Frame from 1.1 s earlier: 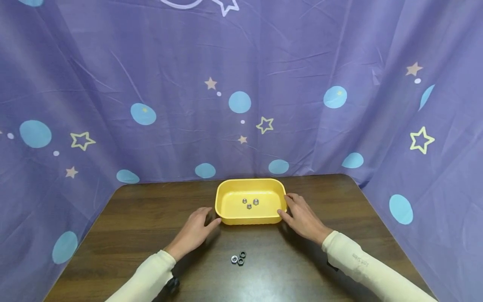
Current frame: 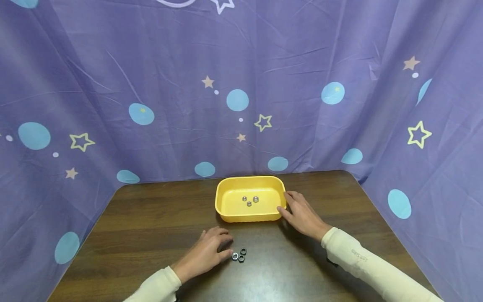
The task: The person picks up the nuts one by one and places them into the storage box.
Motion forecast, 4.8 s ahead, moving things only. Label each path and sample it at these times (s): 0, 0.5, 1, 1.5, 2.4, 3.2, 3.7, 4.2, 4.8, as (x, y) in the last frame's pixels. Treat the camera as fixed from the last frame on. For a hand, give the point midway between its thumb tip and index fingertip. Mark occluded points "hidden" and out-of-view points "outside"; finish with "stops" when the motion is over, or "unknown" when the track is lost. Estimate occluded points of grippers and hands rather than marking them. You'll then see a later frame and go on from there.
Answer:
silver hex nut: (235, 256) (235, 256) (235, 257) (229, 253) (228, 233) (232, 220) (234, 212) (238, 203) (247, 200)
left hand: (228, 245) (231, 259) (229, 261) (223, 257) (220, 235) (224, 223) (226, 215) (232, 204) (240, 201)

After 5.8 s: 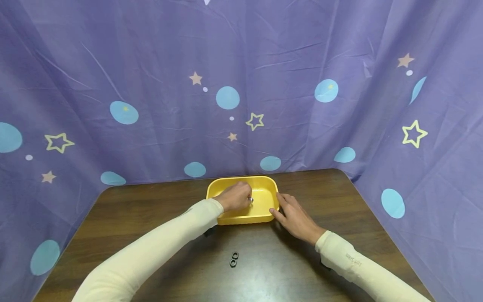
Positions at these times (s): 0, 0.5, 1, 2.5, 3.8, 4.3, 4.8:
left hand: (242, 202) (247, 205) (251, 206) (243, 210) (222, 205) (215, 206) (210, 203)

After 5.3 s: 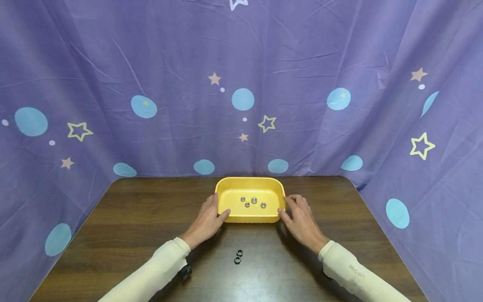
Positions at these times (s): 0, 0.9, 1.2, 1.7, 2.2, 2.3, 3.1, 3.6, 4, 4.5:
black hex nut: (239, 253) (239, 253) (239, 253) (239, 253) (239, 253) (239, 253) (241, 252) (254, 249) (263, 239) (267, 227)
right hand: (275, 204) (257, 224) (251, 232) (245, 245) (238, 252) (237, 252) (234, 254) (248, 250) (257, 240) (261, 229)

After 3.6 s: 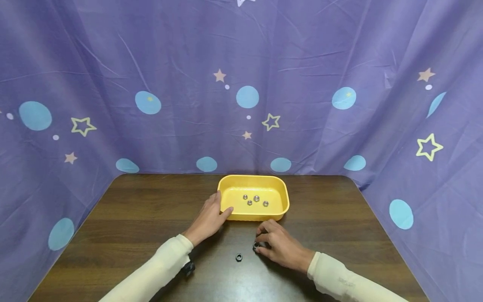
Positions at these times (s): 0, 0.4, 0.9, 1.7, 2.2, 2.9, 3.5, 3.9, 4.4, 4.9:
black hex nut: (256, 247) (266, 237) (270, 225) (267, 212) (261, 206) (253, 201) (249, 198) (248, 197) (243, 198) (239, 203)
right hand: (250, 248) (260, 238) (264, 227) (261, 213) (255, 208) (246, 204) (244, 202) (243, 201) (237, 202) (233, 206)

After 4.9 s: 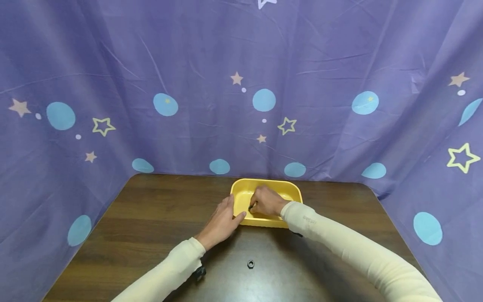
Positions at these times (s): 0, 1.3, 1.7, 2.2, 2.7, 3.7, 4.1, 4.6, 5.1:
left hand: (232, 203) (232, 203) (232, 202) (232, 202) (232, 202) (232, 202) (232, 202) (225, 212) (231, 226)
right hand: (245, 210) (252, 206) (257, 206) (263, 209) (273, 209) (290, 207) stops

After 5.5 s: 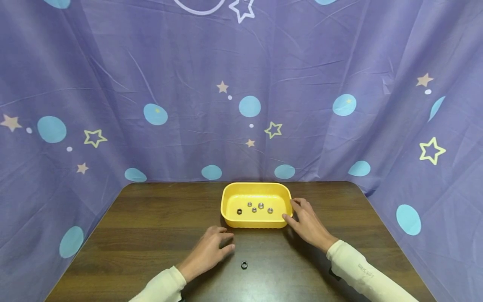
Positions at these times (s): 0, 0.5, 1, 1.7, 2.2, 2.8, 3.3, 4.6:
black hex nut: (244, 265) (244, 265) (244, 265) (244, 265) (244, 263) (245, 247) (243, 236) (248, 218)
left hand: (228, 241) (236, 253) (239, 261) (240, 267) (239, 266) (238, 249) (236, 237) (242, 218)

